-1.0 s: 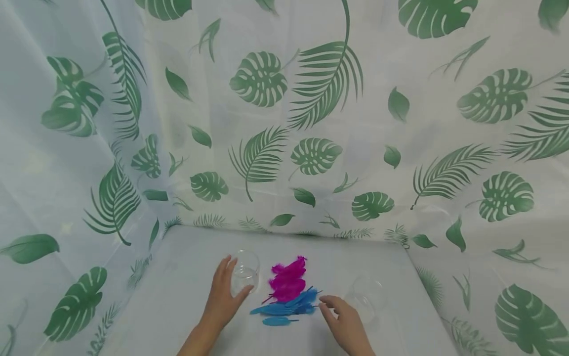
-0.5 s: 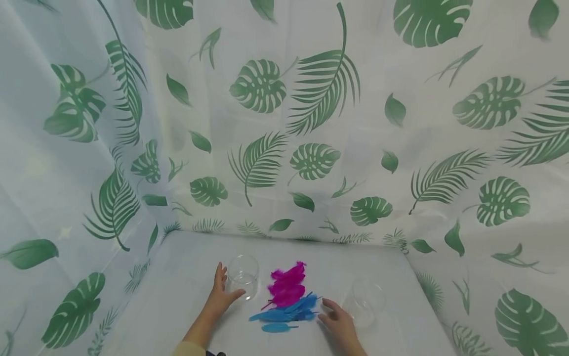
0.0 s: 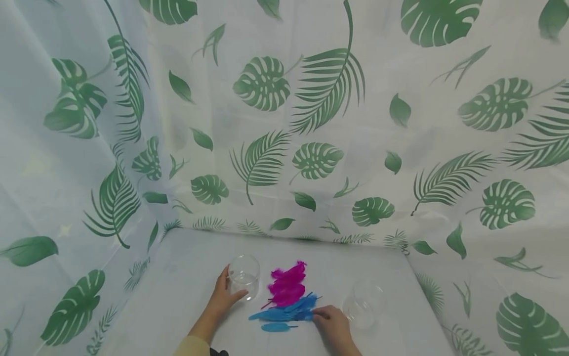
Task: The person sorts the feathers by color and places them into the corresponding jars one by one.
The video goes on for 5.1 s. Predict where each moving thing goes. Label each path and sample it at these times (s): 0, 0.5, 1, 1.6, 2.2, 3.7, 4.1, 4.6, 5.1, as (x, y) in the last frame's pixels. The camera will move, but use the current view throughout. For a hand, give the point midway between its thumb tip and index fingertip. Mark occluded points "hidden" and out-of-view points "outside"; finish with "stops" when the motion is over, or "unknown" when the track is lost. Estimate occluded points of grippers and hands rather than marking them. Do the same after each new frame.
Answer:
blue feather: (298, 312) (299, 311) (303, 312) (321, 293) (262, 259) (248, 277) stops
blue feather: hidden hidden hidden hidden hidden hidden (284, 311) (293, 299) (295, 297)
right hand: (323, 312) (326, 309) (330, 310) (348, 283) (290, 248) (314, 300) (311, 313) (315, 307) (318, 305)

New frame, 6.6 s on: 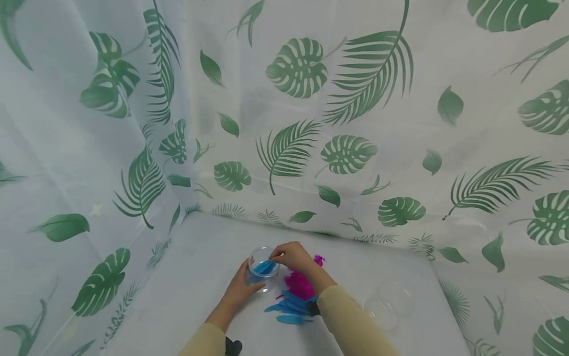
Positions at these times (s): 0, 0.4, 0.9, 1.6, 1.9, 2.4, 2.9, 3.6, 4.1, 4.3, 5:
blue feather: hidden hidden hidden (296, 305) (298, 302) (309, 284) (290, 244) (262, 272) hidden hidden hidden
right hand: (281, 260) (284, 258) (335, 289) (323, 312) (326, 308) (334, 287) (313, 245) (278, 265) (313, 265) (325, 290) (325, 311)

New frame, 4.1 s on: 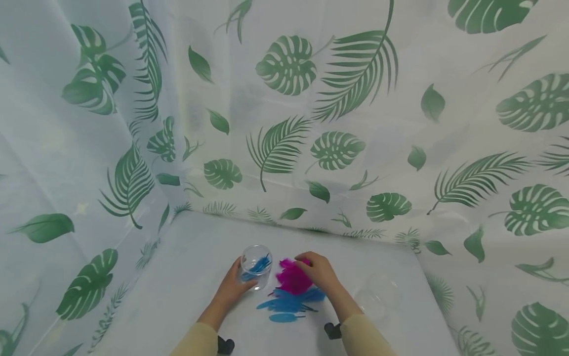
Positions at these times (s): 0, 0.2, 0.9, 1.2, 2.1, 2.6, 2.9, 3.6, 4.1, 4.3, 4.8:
blue feather: hidden hidden (289, 302) (291, 301) (295, 295) (278, 239) (258, 256) (258, 267) hidden hidden hidden
right hand: (304, 261) (316, 286) (316, 306) (320, 303) (321, 287) (307, 236) (285, 245) (275, 256) (316, 297) (316, 310) (318, 305)

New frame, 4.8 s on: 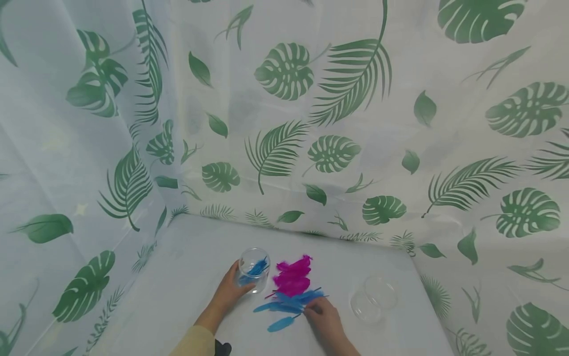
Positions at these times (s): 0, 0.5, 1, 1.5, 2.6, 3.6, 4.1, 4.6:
blue feather: (287, 301) (294, 295) (293, 251) (268, 240) (258, 268) hidden hidden hidden
blue feather: hidden (285, 309) (285, 309) (285, 309) (285, 309) (284, 307) (286, 309) (298, 302)
right hand: (315, 308) (320, 302) (318, 258) (293, 241) (289, 263) (310, 310) (322, 311) (323, 302)

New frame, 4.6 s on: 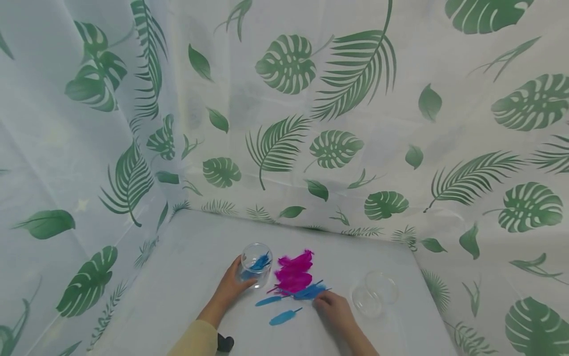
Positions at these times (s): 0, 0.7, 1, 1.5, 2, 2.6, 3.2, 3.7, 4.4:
blue feather: (300, 297) (274, 235) (259, 251) (256, 267) hidden hidden hidden hidden hidden
blue feather: hidden (310, 290) (310, 290) (310, 290) (310, 290) (310, 290) (309, 295) (311, 294) (281, 237)
right hand: (324, 297) (307, 234) (290, 242) (271, 260) (297, 251) (332, 290) (332, 292) (336, 289) (306, 232)

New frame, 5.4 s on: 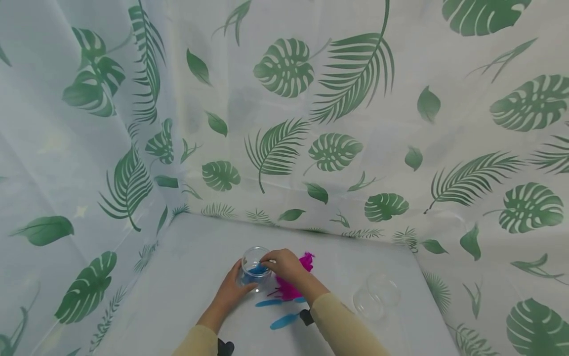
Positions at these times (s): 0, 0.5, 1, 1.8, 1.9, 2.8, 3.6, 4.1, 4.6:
blue feather: (307, 297) (307, 297) (307, 299) (309, 297) (310, 296) (302, 255) (259, 262) (258, 271) hidden
right hand: (272, 262) (321, 266) (327, 295) (338, 299) (337, 298) (331, 254) (278, 251) (274, 262) (309, 295)

